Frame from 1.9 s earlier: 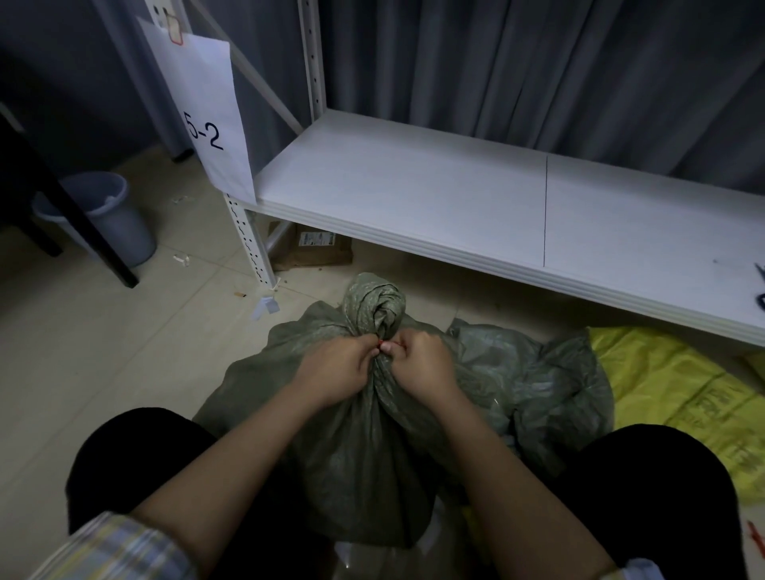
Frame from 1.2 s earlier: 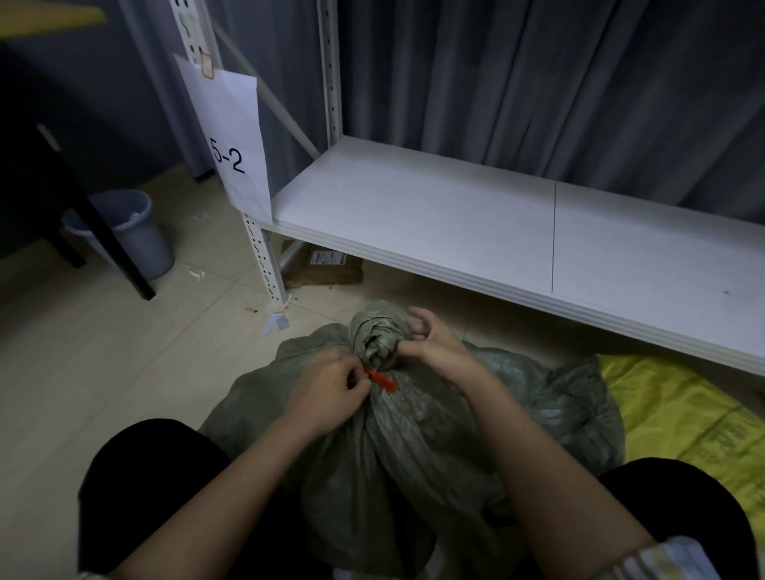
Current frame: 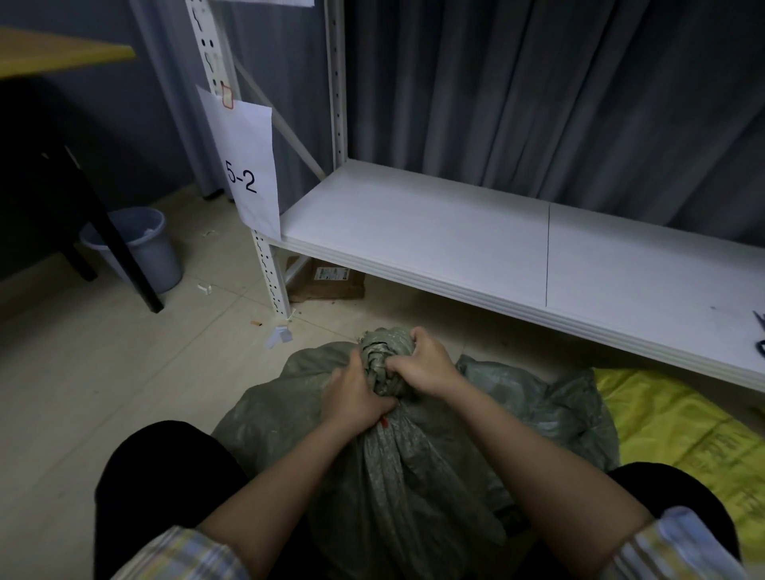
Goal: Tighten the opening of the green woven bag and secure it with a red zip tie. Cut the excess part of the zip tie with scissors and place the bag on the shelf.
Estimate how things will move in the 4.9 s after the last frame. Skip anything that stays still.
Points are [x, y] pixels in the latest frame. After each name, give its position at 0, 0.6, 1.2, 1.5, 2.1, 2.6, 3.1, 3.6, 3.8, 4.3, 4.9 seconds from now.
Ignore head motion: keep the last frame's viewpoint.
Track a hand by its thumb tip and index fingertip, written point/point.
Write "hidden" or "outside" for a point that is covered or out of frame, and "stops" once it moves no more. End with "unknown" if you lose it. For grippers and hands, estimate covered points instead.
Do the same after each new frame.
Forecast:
large green woven bag: [377, 466] [380, 457] [378, 461] [378, 462] [378, 468] [376, 466] [369, 346] stops
red zip tie: [384, 421] [402, 396] [411, 407] [404, 401] [407, 403] [406, 401] [417, 412] stops
black-handled scissors: [760, 335] [760, 335] [760, 335] [760, 335] [760, 335] [760, 335] [760, 335] [760, 335] [760, 335] outside [744, 317]
left hand: [397, 398]/[366, 350] [390, 393]/[383, 410] [404, 389]/[401, 396] [408, 388]/[398, 390] [404, 395]/[399, 389] [412, 410]/[405, 406] [466, 346]/[470, 328] [665, 321]/[665, 313] [703, 320]/[705, 313] [715, 336]/[716, 331] [692, 329]/[691, 330]
right hand: [386, 363]/[398, 348] [425, 363]/[432, 322] [405, 391]/[400, 382] [399, 401]/[398, 390] [405, 409]/[398, 397] [408, 416]/[408, 404] [502, 369]/[507, 351] [728, 354]/[716, 355] outside outside [762, 319]/[754, 330]

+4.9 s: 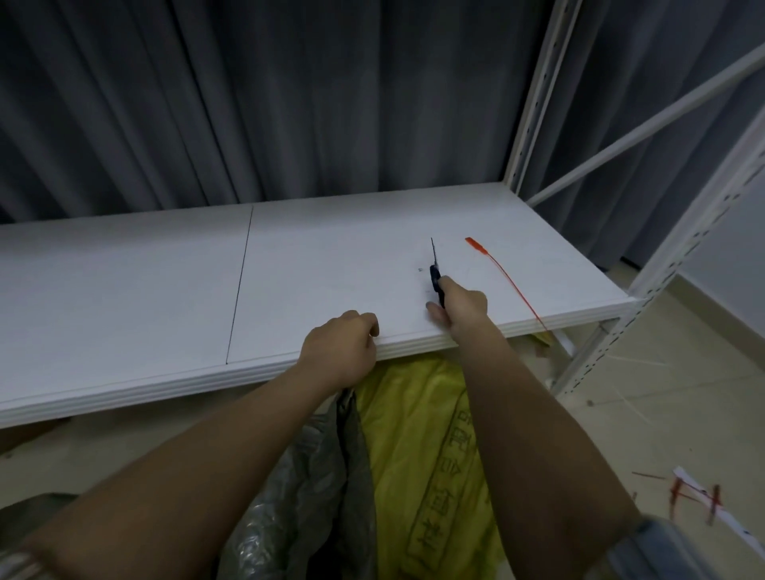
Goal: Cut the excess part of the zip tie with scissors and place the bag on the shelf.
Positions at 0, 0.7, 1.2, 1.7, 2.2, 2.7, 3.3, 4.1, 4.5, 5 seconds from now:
large green woven bag: [30, 514] [30, 514] [30, 514] outside outside outside outside outside outside outside
black-handled scissors: [436, 275] [224, 357] outside outside outside outside outside outside outside outside
left hand: [367, 331]/[375, 327] [145, 401]/[165, 386] outside outside outside outside outside outside outside outside
right hand: [436, 279]/[438, 293] [221, 380]/[250, 386] outside outside outside outside outside outside outside outside

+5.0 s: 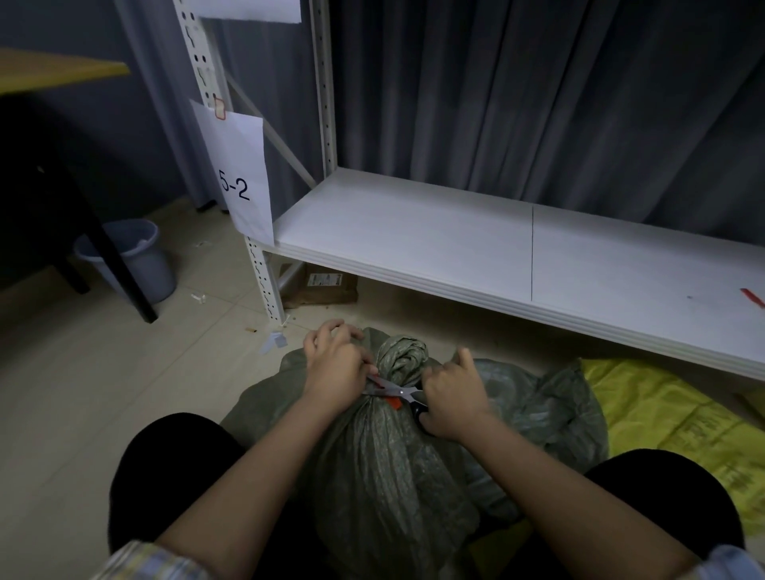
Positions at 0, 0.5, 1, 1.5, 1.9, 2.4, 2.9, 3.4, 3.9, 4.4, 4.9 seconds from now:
black-handled scissors: [404, 392] [401, 392] [414, 371] [487, 322] [705, 303] outside [730, 315] [693, 312] stops
short thin red zip tie tail: hidden hidden [373, 347] [466, 303] [660, 309] [763, 320] [740, 305] [741, 299] outside outside outside
left hand: [378, 361]/[379, 361] [377, 360]/[378, 361] [378, 336]/[378, 336] [450, 295]/[446, 294] [635, 300]/[629, 304] [752, 315]/[748, 323] [722, 310]/[724, 311] [720, 304]/[722, 307] [748, 315]/[745, 316] [672, 303]/[672, 301] [499, 287]/[497, 282]
right hand: [419, 395]/[431, 382] [417, 396]/[428, 388] [429, 375]/[445, 384] [465, 338]/[492, 371] [649, 316]/[661, 313] outside [739, 325]/[742, 331] [739, 301]/[724, 311] outside [704, 304]/[696, 299] [508, 321]/[497, 317]

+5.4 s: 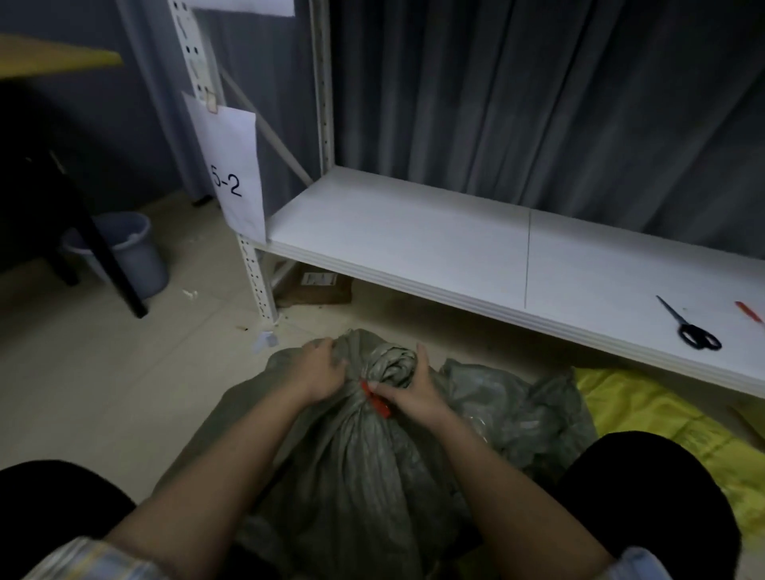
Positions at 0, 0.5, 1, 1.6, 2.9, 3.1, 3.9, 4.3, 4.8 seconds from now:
large green woven bag: [347, 466] [365, 458] [351, 463] [336, 465] [399, 311] [399, 287] [387, 244] [394, 241] [382, 241]
red zip tie: [375, 401] [361, 371] [322, 349] [321, 320] [286, 61] [320, 28] [373, 34] [392, 9] [409, 33]
left hand: [348, 356]/[334, 338] [387, 395]/[359, 355] [338, 372]/[336, 350] [338, 336]/[336, 326] [361, 99]/[337, 88] [381, 90]/[345, 64] [371, 77]/[361, 42] [384, 68]/[370, 51] [392, 75]/[390, 67]
right hand: [370, 388]/[419, 346] [363, 346]/[388, 320] [361, 415]/[380, 329] [350, 354]/[354, 335] [434, 113]/[415, 87] [459, 59]/[434, 31] [437, 104]/[455, 60] [397, 143]/[447, 69] [393, 172]/[415, 111]

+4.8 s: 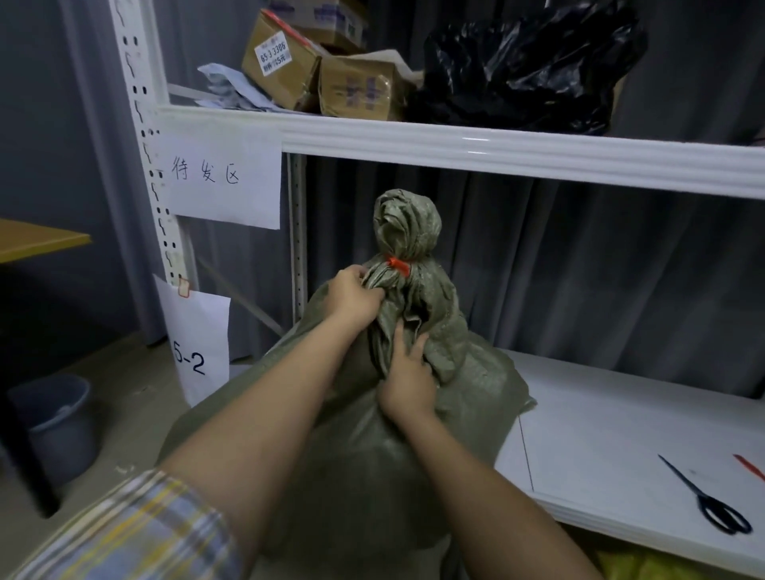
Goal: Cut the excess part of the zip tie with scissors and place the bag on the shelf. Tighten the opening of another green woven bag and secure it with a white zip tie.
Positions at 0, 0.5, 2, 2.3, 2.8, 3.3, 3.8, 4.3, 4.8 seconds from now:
large green woven bag: [365, 413] [354, 390] [354, 329] [349, 321] [351, 328] [325, 317] stops
red zip tie: [398, 264] [374, 258] [365, 231] [364, 229] [378, 233] [384, 246] stops
small grey-green woven bag: [483, 576] [483, 576] [483, 576] [483, 576] [483, 576] [483, 576] [483, 576] outside outside
left hand: [379, 288]/[375, 277] [373, 383]/[343, 315] [357, 350]/[361, 309] [348, 343]/[350, 309] [395, 344]/[400, 319] [529, 420]/[530, 403] [594, 533]/[594, 515] outside outside
right hand: [382, 372]/[402, 312] [410, 334]/[404, 301] [400, 356]/[398, 324] [393, 366]/[386, 319] [431, 362]/[432, 340] [569, 478]/[554, 456] outside outside outside

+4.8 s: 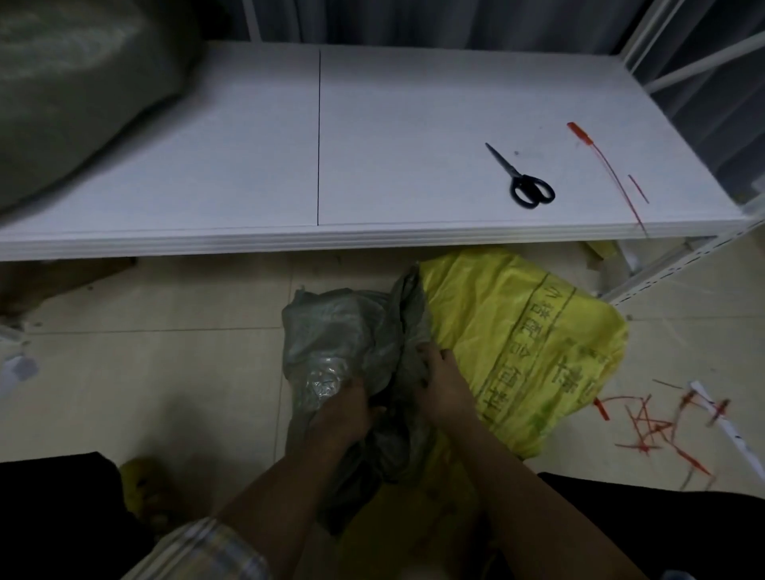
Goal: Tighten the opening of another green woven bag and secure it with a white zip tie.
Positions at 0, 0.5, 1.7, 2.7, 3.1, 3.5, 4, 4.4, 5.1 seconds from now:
small grey-green woven bag: [356, 389] [351, 405] [216, 525] [189, 415] [138, 474] [154, 476] [153, 499] [202, 478] [164, 515]
left hand: [386, 407]/[364, 381] [328, 382]/[335, 389] [214, 416]/[230, 430] [135, 288]/[164, 301] [172, 277]/[165, 252] outside [201, 405]/[148, 271] [157, 309]/[121, 214] [106, 310]/outside
right hand: [416, 381]/[417, 346] [399, 369]/[414, 324] [328, 388]/[271, 301] [242, 289]/[251, 282] [133, 364]/[123, 279] [173, 276]/[190, 258] [55, 302]/[85, 262] [132, 232]/[104, 153] [107, 303]/[95, 273]

